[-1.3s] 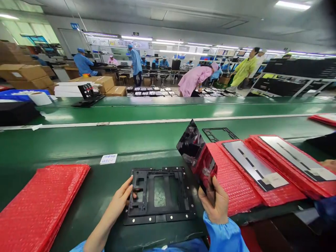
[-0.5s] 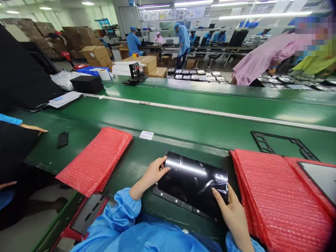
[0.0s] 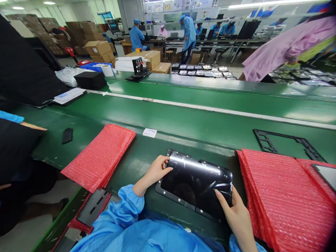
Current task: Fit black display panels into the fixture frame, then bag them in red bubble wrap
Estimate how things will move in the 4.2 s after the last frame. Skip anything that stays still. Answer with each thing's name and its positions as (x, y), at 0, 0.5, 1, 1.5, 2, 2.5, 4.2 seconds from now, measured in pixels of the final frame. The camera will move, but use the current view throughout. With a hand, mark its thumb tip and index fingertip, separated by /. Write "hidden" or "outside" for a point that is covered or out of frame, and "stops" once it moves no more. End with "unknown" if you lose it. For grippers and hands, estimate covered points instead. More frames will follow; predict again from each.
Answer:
black display panel: (196, 183) (195, 183) (193, 185) (198, 184) (203, 180) (207, 179) (225, 188)
left hand: (171, 168)/(171, 160) (171, 168)/(171, 160) (170, 168)/(171, 160) (171, 170)/(171, 161) (171, 168)/(171, 161) (170, 184)/(172, 161) (159, 158)/(160, 150)

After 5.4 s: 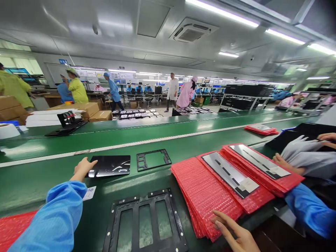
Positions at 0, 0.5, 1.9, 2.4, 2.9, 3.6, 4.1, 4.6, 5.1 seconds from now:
black display panel: (109, 166) (2, 192) stops
black display panel: hidden hidden hidden (146, 200) (149, 206) (148, 208) (156, 195) (156, 193) (176, 181)
black plastic inner frame: (153, 160) (153, 160) (153, 160) (153, 160) (153, 160) (153, 160) (111, 168) (116, 183) (123, 205)
red bubble wrap bag: (204, 193) (201, 191) (149, 208) outside outside stops
left hand: (102, 159)/(95, 157) (180, 188)/(182, 192) (131, 213)/(142, 208) unknown
right hand: (218, 226)/(212, 213) (207, 192)/(209, 181) (174, 218)/(165, 197) (159, 199)/(155, 191) (162, 197)/(159, 188) (165, 203)/(156, 208) (172, 195)/(170, 188) (175, 193)/(171, 186) (186, 198)/(187, 188)

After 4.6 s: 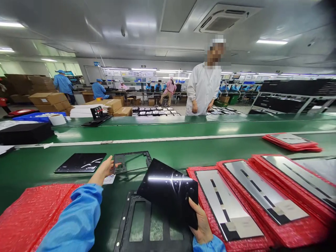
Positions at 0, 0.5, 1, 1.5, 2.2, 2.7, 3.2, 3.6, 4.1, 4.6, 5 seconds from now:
black display panel: (169, 192) (190, 183) (194, 188) (148, 215) (149, 219) (150, 219) (150, 218) (151, 214) (150, 216) (152, 217) (145, 211)
black plastic inner frame: (134, 176) (139, 198) (153, 219) hidden hidden hidden hidden hidden hidden hidden hidden
right hand: (190, 197)/(185, 188) (202, 204)/(204, 195) (204, 225)/(215, 206) (179, 214)/(183, 199) (177, 222)/(186, 205) (177, 223)/(187, 205) (178, 220)/(186, 204) (177, 221)/(177, 203) (173, 229)/(174, 203) (152, 200)/(152, 193) (175, 200)/(174, 189)

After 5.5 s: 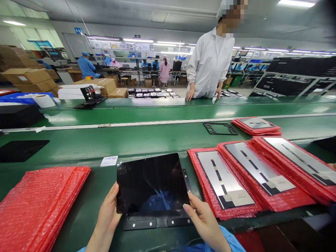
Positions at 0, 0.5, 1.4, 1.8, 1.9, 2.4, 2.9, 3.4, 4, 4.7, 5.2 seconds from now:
black display panel: (152, 185) (155, 186) (143, 149) (141, 142) (141, 142) (122, 140) stops
black display panel: (223, 178) (223, 178) (223, 178) (220, 177) (219, 176) (223, 175) (184, 199) (163, 178) (162, 170) (169, 161) (176, 164)
black plastic inner frame: (220, 129) (220, 129) (220, 129) (220, 129) (220, 129) (220, 129) (220, 129) (220, 129) (220, 129) (190, 128) (171, 138)
left hand: (120, 185)/(121, 175) (125, 186)/(129, 177) unknown
right hand: (185, 204)/(179, 191) (190, 199)/(181, 188) (239, 198)/(238, 195) (242, 196)/(248, 200) (241, 192)/(249, 200) (258, 188)/(252, 187) (212, 190)/(207, 190) (202, 173)/(185, 177) (193, 173)/(185, 165) (194, 159)/(188, 156) (196, 171)/(188, 168)

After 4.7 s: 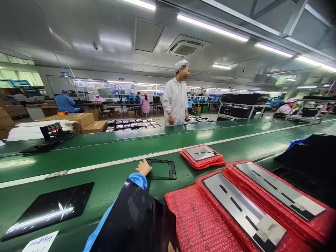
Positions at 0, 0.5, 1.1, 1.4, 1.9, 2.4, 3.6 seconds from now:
black display panel: (138, 224) (145, 232) (168, 219) (153, 246) outside outside outside
black plastic inner frame: (160, 169) (84, 239) outside outside hidden hidden hidden
left hand: (152, 163)/(149, 161) (104, 197)/(108, 192) outside outside outside outside outside
right hand: (167, 216)/(162, 210) (170, 242)/(160, 236) (185, 251)/(179, 240) outside outside outside outside

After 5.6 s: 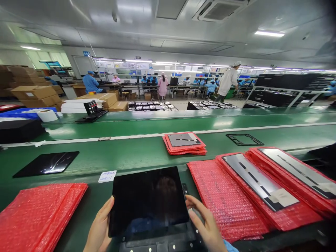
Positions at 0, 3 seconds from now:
stack of panels in red bubble wrap: (184, 142) (156, 143)
right hand: (190, 210)/(186, 197) (167, 135)/(166, 134)

